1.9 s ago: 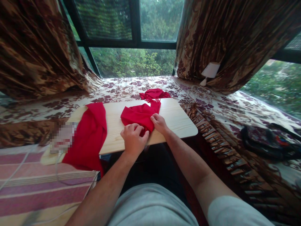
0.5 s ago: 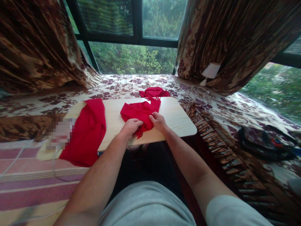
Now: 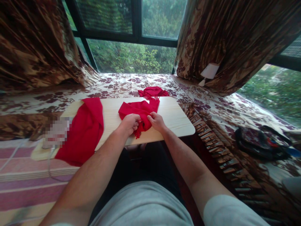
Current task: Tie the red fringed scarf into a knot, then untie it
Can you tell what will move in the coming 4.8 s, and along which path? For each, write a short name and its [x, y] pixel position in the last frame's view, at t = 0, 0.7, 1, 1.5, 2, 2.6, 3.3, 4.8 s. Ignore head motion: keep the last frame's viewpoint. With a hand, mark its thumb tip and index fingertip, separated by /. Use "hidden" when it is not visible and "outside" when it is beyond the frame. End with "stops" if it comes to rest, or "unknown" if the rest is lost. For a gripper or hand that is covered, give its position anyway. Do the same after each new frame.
red fringed scarf: [140, 112] [140, 113] [139, 114] [140, 114] [140, 114] [140, 113] [139, 113] [142, 121]
left hand: [141, 120]/[138, 118] [137, 130]/[137, 128] [131, 123]/[131, 123] [139, 120]/[137, 122] [136, 120]/[135, 122] [141, 119]/[142, 118] [143, 124]/[142, 126] [138, 116]/[138, 115]
right hand: [148, 115]/[149, 119] [147, 116]/[149, 119] [149, 115]/[150, 119] [149, 116]/[150, 119] [148, 116]/[150, 119] [148, 116]/[151, 119] [149, 115]/[150, 119] [139, 111]/[141, 113]

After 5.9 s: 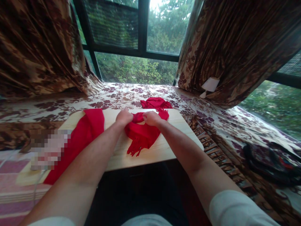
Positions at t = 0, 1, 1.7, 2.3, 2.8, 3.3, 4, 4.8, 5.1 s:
red fringed scarf: [144, 132] [144, 135] [145, 135] [145, 131] [145, 131] [150, 126] [147, 129] [145, 133] [145, 133]
left hand: [131, 115]/[129, 112] [134, 120]/[134, 114] [139, 124]/[138, 117] [120, 118]/[119, 114] [129, 125]/[126, 118] [149, 142]/[152, 133] [146, 150]/[149, 141] [122, 128]/[121, 124] [121, 128]/[123, 126]
right hand: [143, 117]/[143, 119] [138, 122]/[134, 120] [145, 122]/[147, 116] [172, 117]/[170, 116] [170, 124]/[169, 121] [165, 126]/[162, 122] [151, 118]/[152, 113] [169, 126]/[168, 125] [168, 125]/[167, 125]

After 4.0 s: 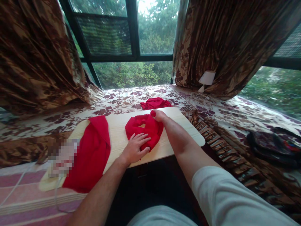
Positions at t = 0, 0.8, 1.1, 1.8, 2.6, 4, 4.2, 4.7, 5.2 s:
left hand: [149, 148]/[151, 139] [125, 130]/[123, 127] [124, 130]/[126, 128] stops
right hand: [152, 118]/[152, 113] [169, 123]/[168, 123] stops

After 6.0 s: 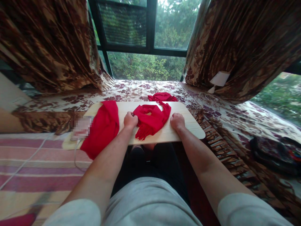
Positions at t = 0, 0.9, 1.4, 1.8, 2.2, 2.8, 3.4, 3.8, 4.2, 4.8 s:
red fringed scarf: [152, 121] [152, 121] [148, 123] [146, 123] [145, 122] [144, 122] [146, 120] [149, 119] [145, 119] [148, 116]
left hand: [135, 117]/[134, 115] [136, 117]/[134, 115] [138, 118]/[137, 116] [141, 119]/[140, 116] [141, 121]/[142, 119] [139, 120]/[140, 119] [139, 119]/[140, 118] [138, 119]/[140, 118] [136, 120]/[138, 119] [134, 122]/[135, 121]
right hand: [173, 117]/[172, 117] [173, 115]/[171, 114] [154, 121]/[151, 121] [151, 124]/[145, 117] [148, 125]/[147, 123] [150, 122]/[148, 122] [151, 116]/[148, 116] [155, 114]/[153, 112] [152, 125]/[143, 114] [155, 113]/[154, 111]

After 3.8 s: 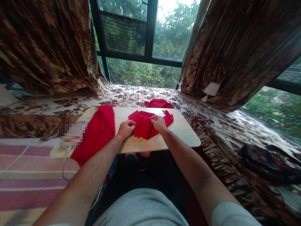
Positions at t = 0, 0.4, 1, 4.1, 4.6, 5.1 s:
left hand: [134, 126]/[136, 125] [132, 127]/[135, 125] [130, 128]/[132, 127] [133, 124]/[131, 122] [121, 123]/[121, 124] [120, 123]/[119, 125]
right hand: [152, 120]/[150, 119] [148, 132]/[140, 120] [152, 119]/[151, 117] [153, 120]/[149, 115] [159, 117]/[157, 116] [170, 109]/[170, 108]

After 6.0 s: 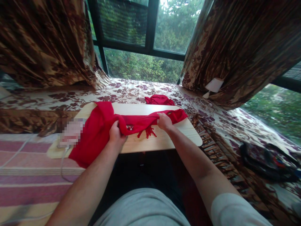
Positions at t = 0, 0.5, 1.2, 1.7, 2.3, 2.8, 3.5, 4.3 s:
red fringed scarf: [142, 122] [144, 123] [148, 124] [146, 127] [143, 128] [138, 127] [142, 128] [147, 120]
right hand: [158, 119]/[156, 113] [159, 117]/[156, 116] [160, 110]/[167, 100] [156, 122]/[152, 119] [141, 122]/[144, 124] [136, 125]/[136, 124] [156, 136]/[155, 134] [171, 123]/[168, 122]

